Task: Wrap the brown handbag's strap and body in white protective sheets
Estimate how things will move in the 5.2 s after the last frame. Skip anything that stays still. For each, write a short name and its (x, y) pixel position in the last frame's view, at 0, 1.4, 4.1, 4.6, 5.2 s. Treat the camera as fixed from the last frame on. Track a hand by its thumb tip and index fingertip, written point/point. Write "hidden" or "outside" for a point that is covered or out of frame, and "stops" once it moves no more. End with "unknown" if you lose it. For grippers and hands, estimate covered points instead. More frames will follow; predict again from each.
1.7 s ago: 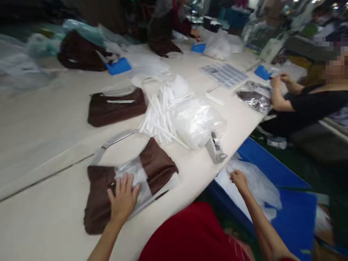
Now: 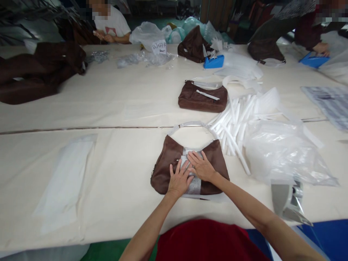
brown handbag with white band: (189, 168) (177, 186) outside stops
left hand: (191, 176)/(192, 164) (160, 188)/(160, 188) (170, 168)/(170, 167) unknown
right hand: (189, 165)/(187, 153) (199, 196)/(199, 189) (287, 158)/(276, 155) (223, 115)/(226, 115) (212, 107)/(218, 105)

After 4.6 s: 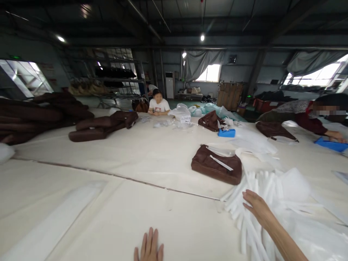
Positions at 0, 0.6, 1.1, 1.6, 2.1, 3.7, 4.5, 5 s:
brown handbag: (216, 165) (216, 163) (203, 155) (176, 254) outside hidden outside outside
right hand: (241, 192)/(244, 191) (228, 176)/(234, 174) (214, 152)/(215, 155) outside outside outside outside (221, 218)/(224, 215)

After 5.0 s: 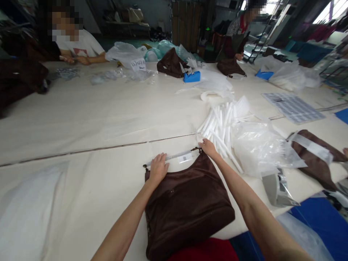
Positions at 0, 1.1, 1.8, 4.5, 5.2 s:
brown handbag: (188, 203) (186, 196) (185, 191) (221, 198) (221, 198)
small white protective sheet: hidden hidden hidden (280, 183) (237, 192)
left hand: (167, 164)/(168, 156) (180, 177)/(181, 170) (179, 177)/(180, 170) unknown
right hand: (199, 144)/(200, 142) (194, 157)/(191, 156) (199, 159)/(199, 149) (298, 190)/(298, 189) (244, 189)/(235, 186)

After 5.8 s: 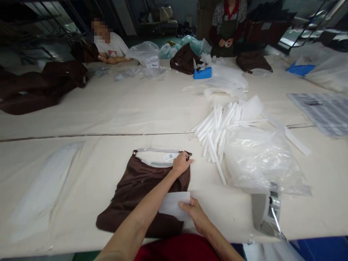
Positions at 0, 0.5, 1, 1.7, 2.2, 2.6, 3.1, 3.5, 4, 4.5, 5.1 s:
brown handbag: (144, 196) (144, 199) (142, 200) (164, 194) (169, 197) (174, 194) (177, 192) (176, 190) (180, 187) (183, 186) (185, 184)
small white protective sheet: (175, 205) (204, 176) (188, 159) (202, 179) (204, 177) (206, 177) (204, 178) (199, 175) (197, 175) (195, 179) (197, 178)
left hand: (191, 160)/(188, 156) (182, 169)/(181, 161) (180, 173)/(181, 165) (202, 187)/(194, 185) (204, 186)/(201, 186) (207, 176)/(205, 174) (207, 176)/(202, 176) (202, 175)/(199, 177) (196, 175)/(193, 178) (195, 176)/(195, 176) (200, 175)/(203, 175)
right hand: (184, 198)/(180, 198) (209, 176)/(208, 173) (190, 157)/(191, 153) (205, 179)/(204, 175) (204, 183)/(205, 176) (206, 180)/(208, 173) (210, 178)/(209, 179) (204, 178)/(201, 181) (205, 178)/(200, 180) (202, 180)/(198, 181) (196, 181)/(196, 183)

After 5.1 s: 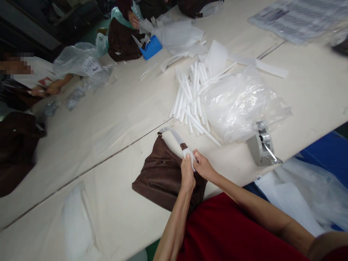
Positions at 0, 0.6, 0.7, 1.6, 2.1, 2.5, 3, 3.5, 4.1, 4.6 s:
brown handbag: (166, 174) (165, 174) (165, 175) (165, 175) (164, 177) (163, 177) (160, 178) (160, 177) (161, 176) (164, 179)
piece of clear tape: hidden hidden hidden hidden hidden hidden (268, 143) (270, 151) (282, 172) (234, 175)
left hand: (189, 154)/(195, 151) (189, 152)/(192, 156) (189, 152)/(191, 158) (184, 162)/(193, 162) (191, 161)/(194, 164) (191, 163)/(193, 164) (192, 164)/(192, 166) (192, 163)/(192, 164) (194, 162)/(192, 163) (193, 163)/(194, 166)
right hand: (190, 160)/(192, 161) (192, 164)/(194, 167) (192, 165)/(193, 168) (194, 168)/(191, 166) (194, 167)/(191, 163) (192, 161)/(194, 160) (268, 148)/(267, 148) (270, 152)/(270, 154) (280, 168)/(283, 172) (236, 174)/(241, 178)

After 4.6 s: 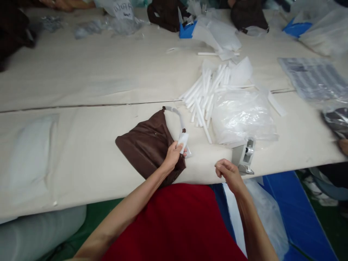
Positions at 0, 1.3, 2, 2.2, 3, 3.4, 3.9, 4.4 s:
brown handbag: (151, 147) (150, 143) (152, 140) (152, 141) (159, 153) (158, 155) (164, 156) (164, 156)
small white protective sheet: (183, 142) (180, 143) (180, 143) (182, 143) (192, 137) (196, 134) hidden hidden
piece of clear tape: (215, 167) (184, 145) hidden hidden hidden hidden hidden hidden
left hand: (185, 143)/(183, 147) (182, 144)/(183, 148) (181, 143)/(184, 141) (183, 142)/(182, 137) (141, 137)/(139, 133) (144, 147)/(141, 147) (148, 165)/(151, 160) (149, 157)/(149, 153)
right hand: (218, 166)/(219, 172) (183, 147)/(186, 150) (178, 143)/(179, 144) (185, 141)/(183, 146) unknown

